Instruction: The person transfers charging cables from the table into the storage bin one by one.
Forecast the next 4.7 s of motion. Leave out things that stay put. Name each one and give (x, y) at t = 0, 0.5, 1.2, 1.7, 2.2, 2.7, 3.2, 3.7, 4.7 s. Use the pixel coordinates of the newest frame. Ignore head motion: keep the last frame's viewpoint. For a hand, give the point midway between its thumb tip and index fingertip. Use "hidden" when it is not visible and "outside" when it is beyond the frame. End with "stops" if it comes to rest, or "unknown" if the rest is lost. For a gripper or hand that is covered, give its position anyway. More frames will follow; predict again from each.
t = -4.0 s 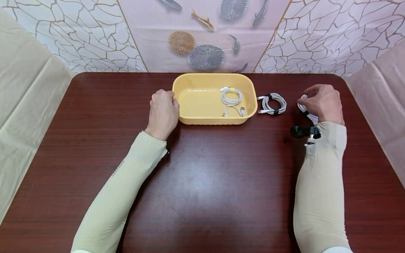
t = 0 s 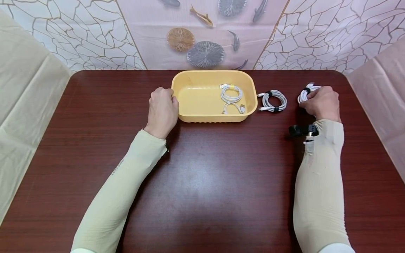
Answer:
large white coiled cable with black straps: (313, 100) (313, 99) (313, 98) (313, 97) (312, 95) (312, 94) (309, 91) (308, 91) (307, 89)
right hand: (306, 102) (306, 101) (306, 101) (305, 100) (305, 99) (305, 98) (302, 96) (301, 95) (299, 93)

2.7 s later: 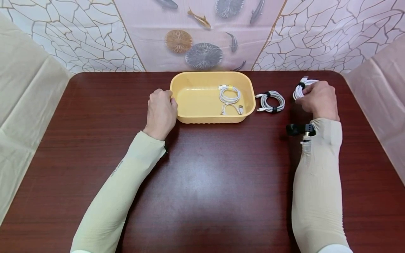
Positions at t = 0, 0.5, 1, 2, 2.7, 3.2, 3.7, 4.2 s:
large white coiled cable with black straps: (309, 94) (307, 92) (306, 91) (304, 89) (304, 87) (302, 87) (300, 86) (297, 85)
right hand: (303, 99) (301, 97) (299, 95) (297, 94) (297, 93) (295, 92) (293, 91) (289, 91)

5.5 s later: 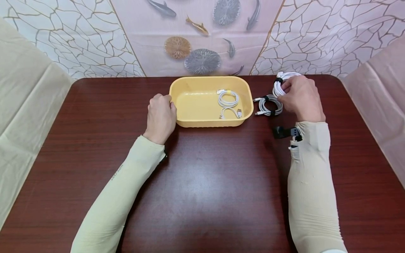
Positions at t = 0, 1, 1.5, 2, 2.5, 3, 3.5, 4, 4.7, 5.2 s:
large white coiled cable with black straps: (290, 88) (283, 88) (282, 87) (280, 87) (279, 87) (277, 87) (276, 85) (273, 85) (268, 85) (266, 85)
right hand: (284, 94) (277, 93) (276, 94) (274, 94) (272, 94) (271, 94) (269, 94) (265, 95) (261, 96) (259, 96)

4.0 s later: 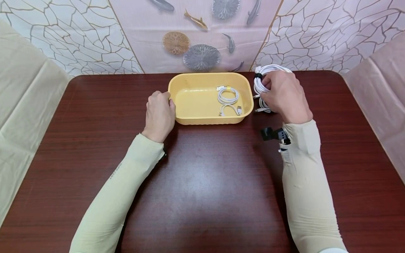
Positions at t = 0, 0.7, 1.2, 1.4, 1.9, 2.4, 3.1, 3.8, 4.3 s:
large white coiled cable with black straps: (273, 81) (269, 81) (267, 81) (266, 82) (263, 81) (258, 82) (254, 82) (247, 83) (244, 84)
right hand: (266, 92) (262, 93) (259, 93) (258, 94) (258, 94) (255, 96) (251, 97) (246, 96) (244, 98)

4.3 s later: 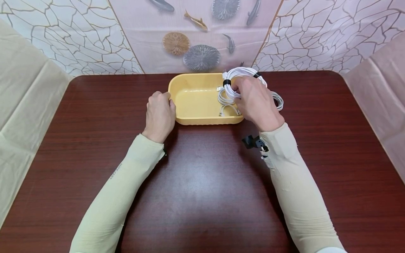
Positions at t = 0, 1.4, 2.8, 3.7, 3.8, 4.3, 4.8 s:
large white coiled cable with black straps: (244, 84) (234, 86) (221, 88) (213, 91) (212, 91) (207, 93) (205, 94)
right hand: (244, 98) (234, 101) (222, 101) (216, 103) (215, 104) (212, 106) (211, 105)

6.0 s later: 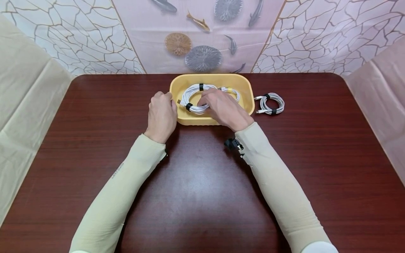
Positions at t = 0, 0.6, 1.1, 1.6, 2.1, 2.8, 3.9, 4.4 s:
right hand: (209, 112) (210, 113) (208, 113) (206, 113) (205, 113) (207, 110) (222, 102) (232, 98)

